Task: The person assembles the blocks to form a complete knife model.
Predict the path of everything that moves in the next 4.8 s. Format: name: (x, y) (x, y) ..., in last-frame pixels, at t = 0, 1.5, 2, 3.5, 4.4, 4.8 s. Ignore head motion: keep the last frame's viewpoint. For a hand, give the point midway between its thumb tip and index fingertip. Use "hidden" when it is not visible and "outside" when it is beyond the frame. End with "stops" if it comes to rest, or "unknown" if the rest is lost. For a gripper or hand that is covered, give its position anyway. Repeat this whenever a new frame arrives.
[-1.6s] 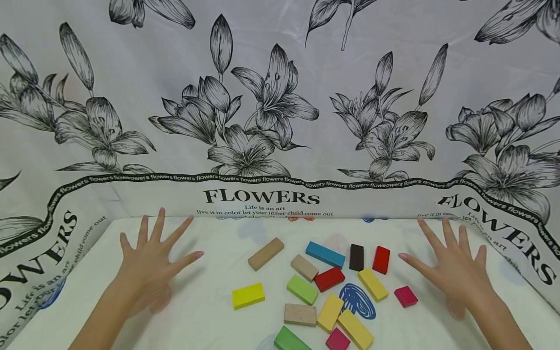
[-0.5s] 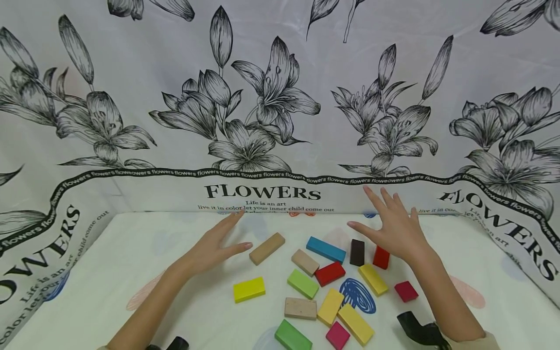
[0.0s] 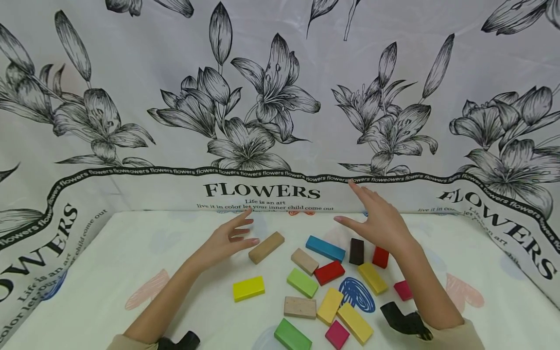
long blue block: (326, 249) (325, 248) (324, 248) (321, 244) (301, 238) (300, 240)
left hand: (248, 225) (256, 246) (257, 247) (248, 249) stops
right hand: (338, 201) (319, 244) (317, 248) (314, 244) (293, 238) (293, 240)

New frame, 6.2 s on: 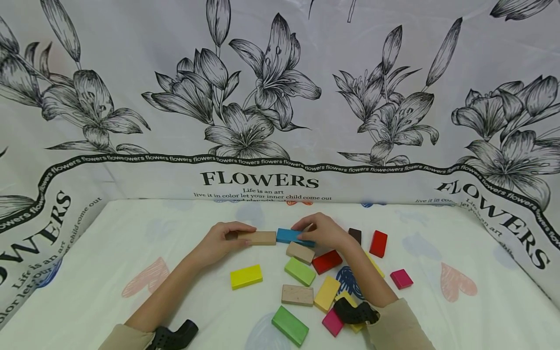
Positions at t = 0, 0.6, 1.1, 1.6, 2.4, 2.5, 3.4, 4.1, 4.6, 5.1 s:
left hand: (246, 238) (247, 238) (246, 239) (246, 240) (253, 237) (256, 237) (264, 238) stops
right hand: (289, 236) (288, 238) (288, 239) (287, 239) (288, 233) (289, 232) (277, 237) (237, 272) (235, 279) (235, 281)

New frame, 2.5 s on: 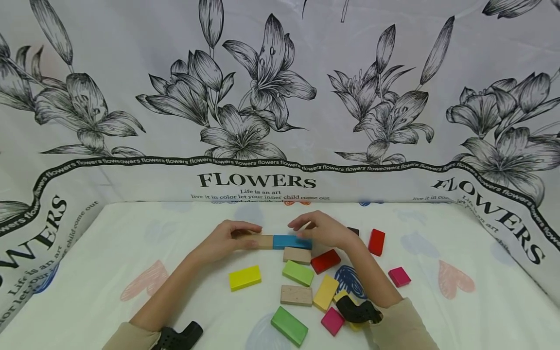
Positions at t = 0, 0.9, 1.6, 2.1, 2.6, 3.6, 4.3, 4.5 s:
bright yellow block: (245, 278) (245, 278) (245, 278) (245, 277) (245, 278) (257, 275) (275, 259) (278, 256)
right hand: (287, 233) (274, 238) (235, 274) (233, 281) (233, 283) (245, 279) (265, 264) (268, 261)

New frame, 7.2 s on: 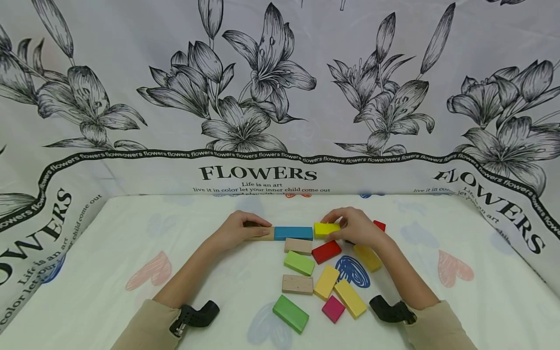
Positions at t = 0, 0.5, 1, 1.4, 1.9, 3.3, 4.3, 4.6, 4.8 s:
right hand: (318, 232) (316, 234) (316, 235) (316, 234) (316, 234) (295, 245) (290, 251) (292, 248) (294, 244)

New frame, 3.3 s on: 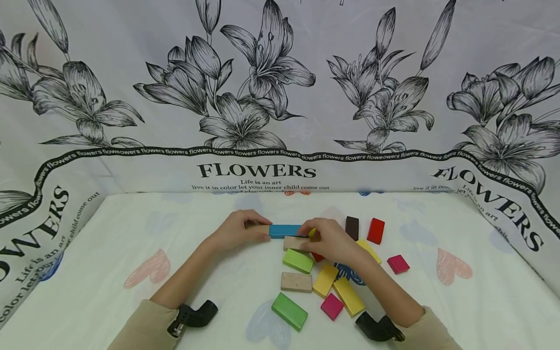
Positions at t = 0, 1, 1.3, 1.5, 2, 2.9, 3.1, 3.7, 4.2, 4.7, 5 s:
short pale wooden block: (296, 243) (297, 246) (298, 243) (300, 241) (314, 229) (332, 217) (334, 217) (344, 222) (348, 228) stops
dark brown block: (352, 228) (352, 228) (352, 228) (352, 228) (352, 228) (352, 228) (352, 228) (363, 234) (369, 236) stops
right hand: (294, 243) (289, 249) (291, 246) (293, 242) (307, 229) (326, 216) (328, 216) (337, 221) (342, 228) (340, 232) (339, 232)

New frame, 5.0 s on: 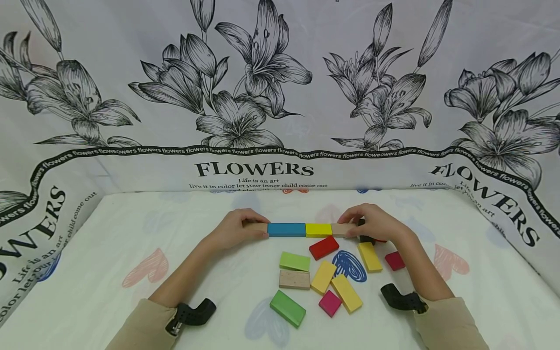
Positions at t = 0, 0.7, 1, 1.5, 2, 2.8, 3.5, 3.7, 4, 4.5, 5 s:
dark brown block: (366, 236) (366, 236) (366, 236) (366, 236) (366, 236) (366, 236) (366, 236) (366, 230) (366, 229) (381, 230) (377, 227)
short red block: (381, 239) (381, 239) (381, 239) (381, 239) (381, 239) (381, 239) (381, 239) (381, 239) (375, 227) (393, 231) (393, 239)
right hand: (336, 231) (327, 230) (325, 231) (324, 230) (324, 229) (354, 215) (364, 228) (363, 233) (362, 233) (374, 232) (374, 230)

